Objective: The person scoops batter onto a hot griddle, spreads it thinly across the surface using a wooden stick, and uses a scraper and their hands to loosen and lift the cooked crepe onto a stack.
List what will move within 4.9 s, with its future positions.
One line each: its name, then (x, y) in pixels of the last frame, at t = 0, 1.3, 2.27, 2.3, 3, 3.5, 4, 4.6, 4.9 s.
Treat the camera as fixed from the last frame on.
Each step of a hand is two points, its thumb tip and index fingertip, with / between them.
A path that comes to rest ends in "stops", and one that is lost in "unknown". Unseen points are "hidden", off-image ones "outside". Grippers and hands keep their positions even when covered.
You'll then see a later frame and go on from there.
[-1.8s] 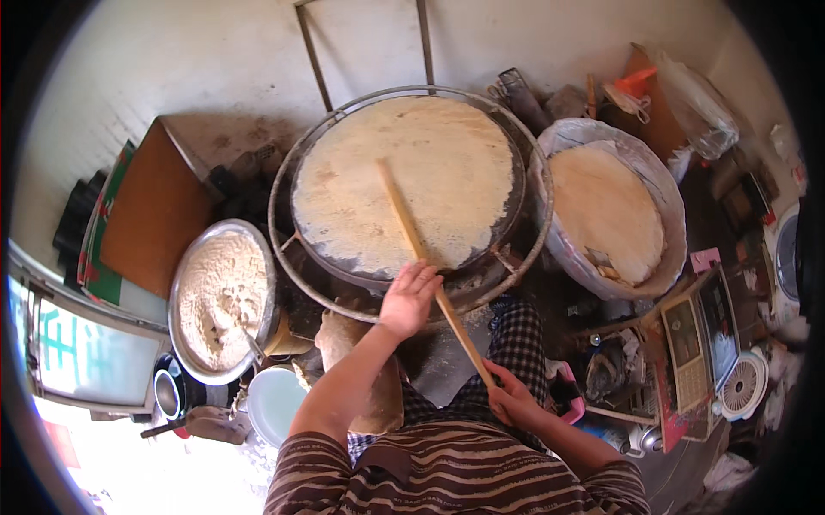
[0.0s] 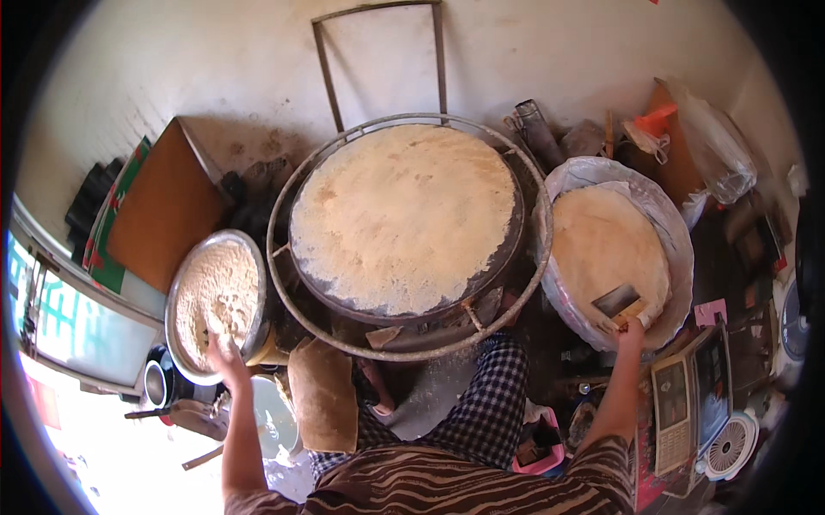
wooden-handled metal scraper: (621, 305) (356, 305) (359, 304) (366, 302) (382, 294) (374, 295) (387, 293) (356, 287) (355, 264)
large thin crepe: (402, 216) (394, 217) (396, 213) (404, 212) (399, 210) (387, 211) (405, 211) (392, 204) (395, 197)
left hand: (245, 339)/(231, 331) (342, 321)/(347, 324) (339, 319)/(345, 325) (357, 328)/(362, 332) (394, 338)/(402, 339) (381, 328)/(393, 326) (384, 318)/(393, 323) (368, 359)/(375, 358) (301, 321)/(296, 312)
right hand: (641, 319)/(640, 318) (380, 312)/(379, 310) (384, 303)/(383, 303) (383, 303)/(382, 303) (401, 297)/(400, 297) (397, 295)/(391, 293) (410, 292)/(402, 290) (374, 292)/(374, 289) (374, 276)/(373, 267)

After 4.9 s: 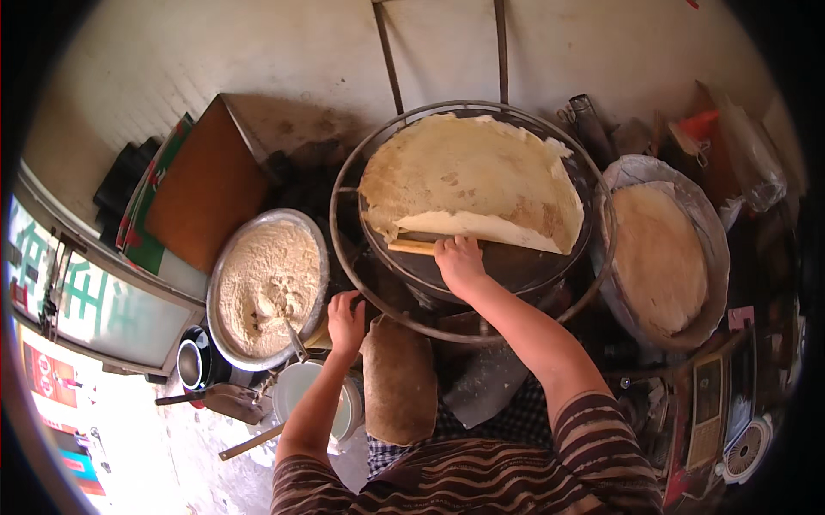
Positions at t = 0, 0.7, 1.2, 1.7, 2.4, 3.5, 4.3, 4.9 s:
wooden-handled metal scraper: (434, 247) (464, 310) (410, 252) (434, 296) (439, 278) (557, 285) (431, 288) (486, 283)
large thin crepe: (472, 183) (480, 197) (486, 183) (475, 186) (472, 185) (481, 172) (482, 197) (492, 187)
round rotating griddle with metal ring: (473, 210) (473, 211) (476, 209) (473, 209) (475, 213) (497, 211) (479, 208) (481, 209)
left hand: (362, 305)/(357, 296) (352, 295)/(343, 278) (427, 354)/(419, 319) (449, 378)/(463, 354) (343, 272)/(343, 242) (474, 186)/(468, 182) (446, 353)/(433, 324) (417, 231)/(419, 222)
right hand: (446, 261)/(444, 251) (486, 320)/(482, 304) (417, 260)/(418, 259) (444, 305)/(442, 295) (455, 284)/(453, 270) (573, 301)/(573, 285) (443, 302)/(442, 288) (500, 298)/(500, 279)

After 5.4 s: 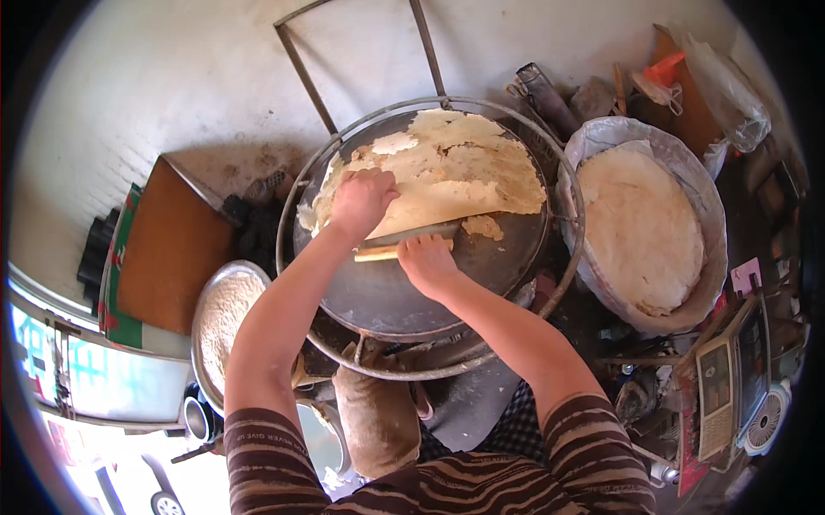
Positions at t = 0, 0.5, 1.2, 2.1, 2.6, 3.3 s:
wooden-handled metal scraper: (405, 243) (415, 256) (418, 207) (443, 175) (577, 288) (569, 347)
large thin crepe: (432, 174) (415, 155) (397, 138) (401, 111) (422, 211) (556, 241)
left hand: (395, 194)/(386, 189) (377, 127)/(369, 121) (362, 106)/(351, 97) (343, 137)/(341, 131) (450, 300)/(449, 295) (651, 208)/(640, 205)
right hand: (412, 261)/(412, 253) (417, 274)/(422, 267) (431, 219)/(432, 212) (445, 191)/(447, 187) (589, 324)/(593, 312) (556, 367)/(557, 348)

